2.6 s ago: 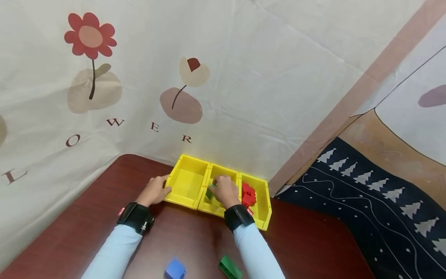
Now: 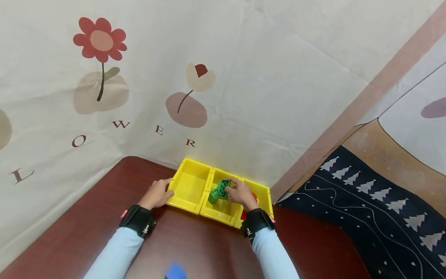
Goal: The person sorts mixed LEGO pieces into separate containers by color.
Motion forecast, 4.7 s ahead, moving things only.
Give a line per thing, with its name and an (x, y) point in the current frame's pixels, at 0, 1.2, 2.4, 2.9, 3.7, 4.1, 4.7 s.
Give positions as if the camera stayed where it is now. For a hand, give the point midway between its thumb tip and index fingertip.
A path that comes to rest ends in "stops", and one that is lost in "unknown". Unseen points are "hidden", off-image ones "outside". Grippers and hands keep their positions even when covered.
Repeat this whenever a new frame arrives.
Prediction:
dark blue long LEGO brick: hidden hidden hidden hidden (228, 210) (194, 179) (182, 188)

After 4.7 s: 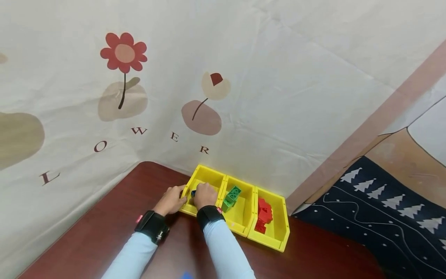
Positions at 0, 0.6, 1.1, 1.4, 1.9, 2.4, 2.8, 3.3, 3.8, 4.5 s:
bright blue square LEGO brick: (187, 276) (187, 276) (187, 276) outside outside (186, 278) (203, 210) (200, 189) stops
right hand: (196, 197) (196, 193) (195, 237) outside outside outside (200, 213) (199, 190) (197, 195) (197, 194)

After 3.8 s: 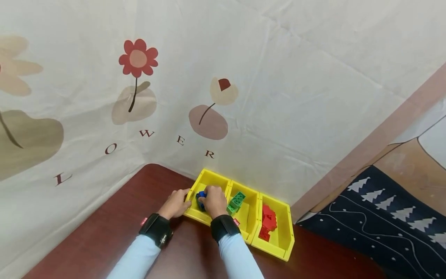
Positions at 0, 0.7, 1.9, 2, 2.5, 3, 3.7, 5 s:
light green small LEGO brick: hidden hidden (154, 225) (154, 225) (154, 225) (154, 225) (154, 225) (210, 215)
left hand: (191, 197) (191, 197) (191, 199) (194, 203) (203, 225) (209, 229) (212, 231) (216, 218)
right hand: (201, 198) (202, 197) (266, 249) (270, 250) (283, 255) (285, 255) unknown

